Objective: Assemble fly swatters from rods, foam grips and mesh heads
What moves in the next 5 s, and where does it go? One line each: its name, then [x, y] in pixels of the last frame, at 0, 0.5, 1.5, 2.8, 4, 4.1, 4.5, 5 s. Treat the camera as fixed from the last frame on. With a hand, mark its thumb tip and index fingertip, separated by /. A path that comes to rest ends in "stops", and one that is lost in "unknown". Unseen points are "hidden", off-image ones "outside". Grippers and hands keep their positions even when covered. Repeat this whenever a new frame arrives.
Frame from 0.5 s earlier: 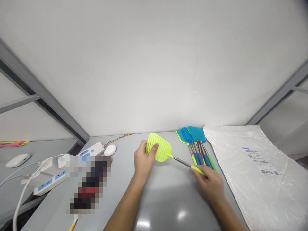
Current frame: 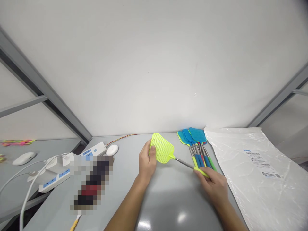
neon yellow fly swatter: [173, 158] [196, 140] [194, 142] [199, 143] [153, 148] [154, 148] [156, 143] [156, 142]
bunch of mostly blue fly swatters: [197, 147] [197, 147] [197, 147] [195, 149] [152, 152] [153, 153] [155, 148] [156, 148]
left hand: [155, 146]/[156, 139] [150, 146]/[153, 138] [162, 150]/[167, 155] [170, 156]/[170, 161] [156, 155]/[150, 143] [159, 159]/[151, 143] [157, 152]/[153, 140] [159, 152]/[160, 147]
right hand: [196, 171]/[198, 172] [210, 169]/[208, 165] [208, 164]/[206, 158] [191, 155]/[206, 145] [160, 157]/[155, 147] [160, 155]/[155, 145] [162, 150]/[157, 141] [165, 157]/[164, 159]

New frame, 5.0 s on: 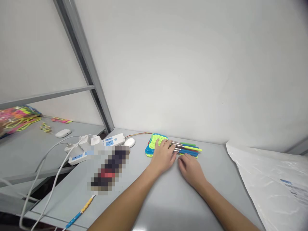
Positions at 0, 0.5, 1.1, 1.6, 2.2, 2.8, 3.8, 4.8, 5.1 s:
neon yellow fly swatter: [172, 144] [172, 144] [172, 144] [172, 144] [171, 145] [173, 144] [170, 154] stops
left hand: [176, 153]/[177, 149] [182, 172]/[185, 162] [181, 177]/[183, 162] [180, 172]/[179, 169] [161, 149]/[156, 140] [165, 146]/[158, 132] [167, 152]/[162, 135] [167, 153]/[166, 143] [166, 154]/[165, 146]
right hand: [180, 161]/[179, 163] [184, 173]/[182, 161] [183, 174]/[183, 160] [188, 171]/[186, 158] [195, 159]/[201, 149] [198, 160]/[197, 159] [190, 175]/[187, 172] stops

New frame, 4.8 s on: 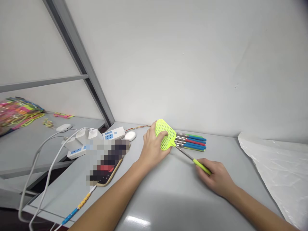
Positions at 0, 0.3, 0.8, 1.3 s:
neon yellow fly swatter: [175, 146] [175, 146] [177, 148] [185, 150]
left hand: [169, 146]/[168, 134] [169, 146]/[168, 138] [171, 148]/[167, 147] [176, 158]/[169, 150]
right hand: [198, 168]/[195, 166] [198, 167]/[195, 166] [196, 165]/[196, 167] [197, 159]/[198, 163]

